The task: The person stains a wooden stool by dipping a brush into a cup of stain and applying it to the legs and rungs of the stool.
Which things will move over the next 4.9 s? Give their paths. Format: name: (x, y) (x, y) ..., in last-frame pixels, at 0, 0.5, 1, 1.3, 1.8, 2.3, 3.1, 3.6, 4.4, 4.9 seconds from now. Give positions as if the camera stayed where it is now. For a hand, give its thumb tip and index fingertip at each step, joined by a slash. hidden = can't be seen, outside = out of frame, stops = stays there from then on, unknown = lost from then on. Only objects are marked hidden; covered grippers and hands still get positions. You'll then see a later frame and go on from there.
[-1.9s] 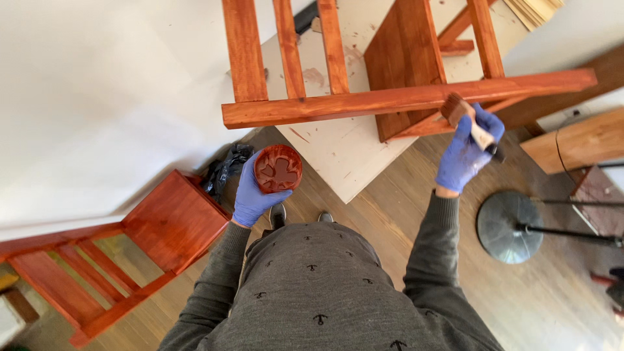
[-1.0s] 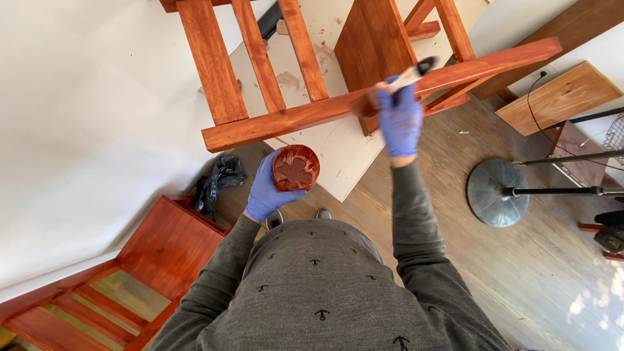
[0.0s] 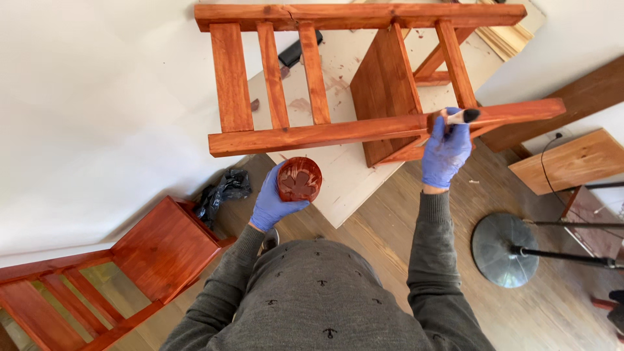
cup of red-brown stain: (299, 179) (297, 184) (299, 180) (286, 182) (274, 191) (273, 195) (243, 202) (219, 195) (202, 190) (211, 192)
paintbrush with black-tipped handle: (453, 118) (427, 117) (377, 122) (341, 125) (415, 127) (327, 115) (317, 119) (277, 127) (291, 126) (288, 143)
left hand: (306, 205)/(287, 164) (302, 209)/(284, 166) (302, 211)/(290, 163) (288, 206)/(279, 162) (277, 219)/(267, 172) (283, 225)/(263, 178) (258, 226)/(227, 187) (233, 222)/(210, 179) (211, 221)/(195, 173) (218, 220)/(206, 174)
right hand: (441, 113)/(446, 108) (407, 115)/(415, 110) (357, 122)/(364, 114) (327, 124)/(332, 122) (391, 119)/(399, 118) (306, 119)/(311, 110) (291, 118)/(299, 112) (254, 123)/(265, 116) (272, 122)/(276, 119) (271, 135)/(278, 133)

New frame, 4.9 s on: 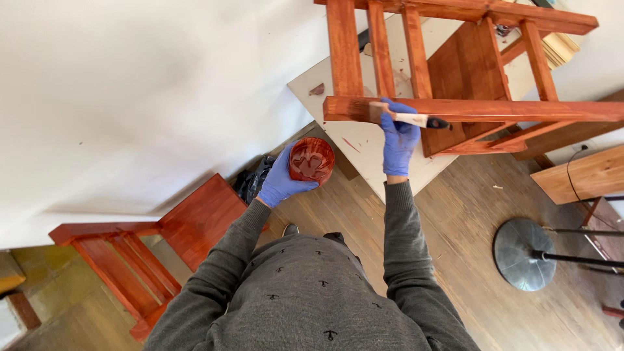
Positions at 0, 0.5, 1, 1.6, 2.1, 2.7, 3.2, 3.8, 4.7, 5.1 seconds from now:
cup of red-brown stain: (312, 161) (314, 162) (315, 165) (335, 173) (351, 184) (367, 185) (358, 180) (341, 169) (340, 171) (352, 171)
paintbrush with black-tipped handle: (402, 117) (429, 142) (411, 148) (385, 154) (493, 148) (471, 127) (444, 141) (499, 157) (492, 129) (476, 128)
left hand: (319, 189)/(306, 144) (320, 190)/(307, 144) (323, 192)/(311, 148) (343, 199)/(328, 155) (362, 208)/(343, 166) (379, 208)/(356, 169) (370, 204)/(347, 163) (352, 193)/(332, 152) (347, 195)/(333, 152) (358, 197)/(346, 153)
right hand: (384, 110)/(393, 107) (422, 133)/(435, 137) (400, 136)/(406, 127) (376, 140)/(380, 128) (486, 134)/(496, 127) (453, 116)/(459, 108) (437, 126)/(445, 114) (488, 141)/(500, 135) (480, 116)/(493, 108) (451, 120)/(459, 113)

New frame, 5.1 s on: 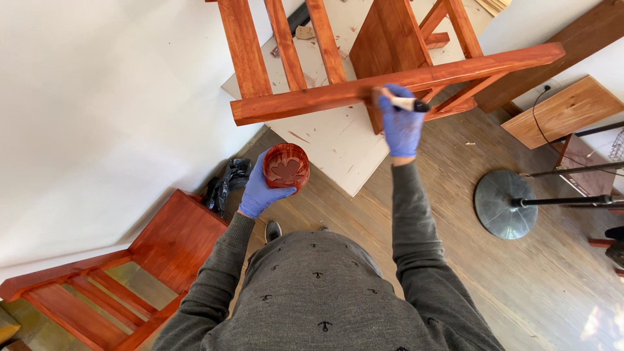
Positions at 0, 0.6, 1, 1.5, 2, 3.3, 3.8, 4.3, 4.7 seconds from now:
cup of red-brown stain: (286, 168) (294, 170) (293, 174) (306, 175) (267, 177) (251, 175) (227, 181) (220, 187) (223, 181)
paintbrush with black-tipped handle: (397, 100) (375, 118) (451, 112) (437, 114) (397, 115) (334, 139) (344, 137) (304, 143) (314, 167)
left hand: (296, 193)/(276, 150) (309, 194)/(284, 154) (309, 197)/(280, 159) (322, 197)/(293, 160) (287, 193)/(251, 169) (263, 197)/(241, 158) (240, 203)/(216, 165) (234, 210)/(210, 170) (234, 209)/(209, 163)
right hand: (371, 96)/(378, 89) (359, 114)/(364, 101) (438, 99)/(453, 91) (422, 104)/(431, 93) (382, 108)/(387, 95) (330, 125)/(338, 112) (326, 125)/(339, 113) (290, 134)/(295, 122) (294, 156)/(308, 152)

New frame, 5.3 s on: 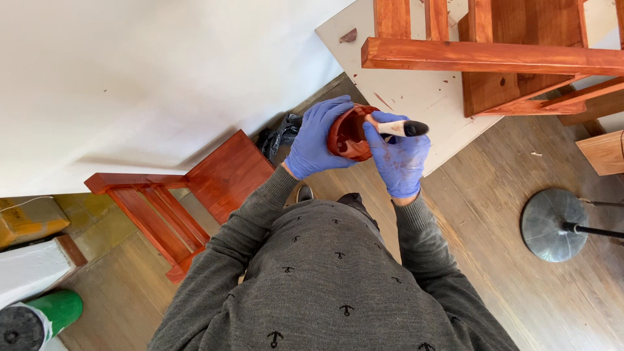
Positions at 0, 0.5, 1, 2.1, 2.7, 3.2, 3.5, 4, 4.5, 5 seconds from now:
cup of red-brown stain: (353, 134) (359, 133) (363, 136) (344, 120) (337, 124) (322, 128) (327, 132) (323, 133) (312, 134) (311, 131)
paintbrush with black-tipped handle: (390, 128) (400, 129) (401, 130) (430, 137) (430, 99) (437, 100) (408, 97) (414, 110) (424, 112) (446, 118)
left hand: (362, 166)/(352, 107) (370, 165)/(359, 104) (375, 168)/(365, 108) (355, 148)/(331, 99) (348, 153)/(325, 105) (334, 155)/(311, 110) (336, 159)/(314, 112) (333, 160)/(309, 114) (323, 160)/(299, 116) (322, 159)/(299, 115)
right hand: (364, 121)/(371, 118) (379, 116)/(384, 118) (374, 122)/(380, 122) (416, 124)/(434, 125) (419, 91)/(428, 90) (432, 90)/(434, 86) (394, 90)/(397, 87) (406, 101)/(408, 100) (418, 102)/(420, 100) (435, 106)/(437, 103)

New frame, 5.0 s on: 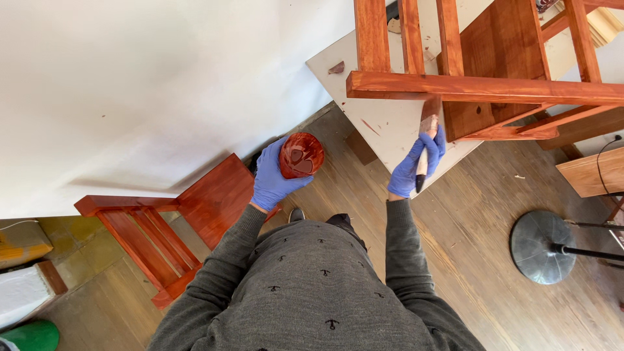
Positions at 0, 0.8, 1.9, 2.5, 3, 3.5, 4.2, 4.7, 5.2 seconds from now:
cup of red-brown stain: (301, 156) (278, 169) (307, 162) (304, 161) (310, 161) (315, 163) (340, 165) (376, 165) (393, 176)
paintbrush with black-tipped handle: (426, 144) (400, 145) (435, 63) (444, 61) (458, 75) (482, 139) (480, 139) (440, 136) (557, 122)
left hand: (312, 182)/(290, 141) (292, 190)/(267, 154) (316, 182)/(299, 145) (312, 180)/(295, 143) (318, 181)/(302, 143) (322, 191)/(308, 146) (349, 192)/(332, 149) (387, 189)/(361, 150) (410, 199)/(377, 163)
right hand: (415, 133)/(418, 131) (388, 133)/(391, 131) (424, 54)/(429, 57) (431, 50)/(435, 56) (448, 64)/(444, 70) (476, 126)/(478, 123) (465, 130)/(466, 130) (432, 131)/(432, 127) (555, 110)/(557, 110)

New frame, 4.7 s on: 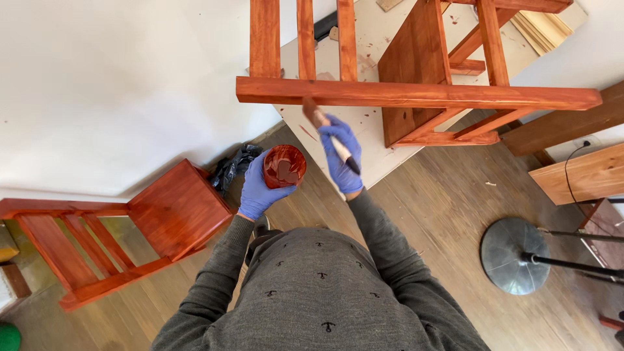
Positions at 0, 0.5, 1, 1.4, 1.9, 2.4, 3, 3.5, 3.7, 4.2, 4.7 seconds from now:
cup of red-brown stain: (285, 167) (301, 177) (318, 166) (324, 162) (365, 163) (404, 172) (421, 177) (433, 165) (430, 167) (443, 169) (492, 166)
paintbrush with black-tipped handle: (331, 137) (451, 123) (407, 120) (470, 137) (478, 135) (503, 134) (567, 133) (528, 111) (546, 90) (565, 106) outside
left hand: (295, 191)/(271, 152) (317, 201)/(287, 165) (327, 191)/(305, 152) (330, 188)/(314, 148) (366, 191)/(359, 149) (412, 198)/(394, 158) (430, 200)/(409, 160) (440, 189)/(421, 148) (435, 191)/(419, 149) (448, 196)/(434, 154) (499, 193)/(483, 149)
right hand: (323, 132)/(322, 128) (448, 111)/(448, 111) (394, 114)/(397, 111) (466, 124)/(469, 122) (469, 128)/(468, 126) (497, 124)/(503, 123) (555, 124)/(558, 122) (515, 101)/(520, 96) (533, 90)/(540, 86) (548, 95)/(552, 99) outside

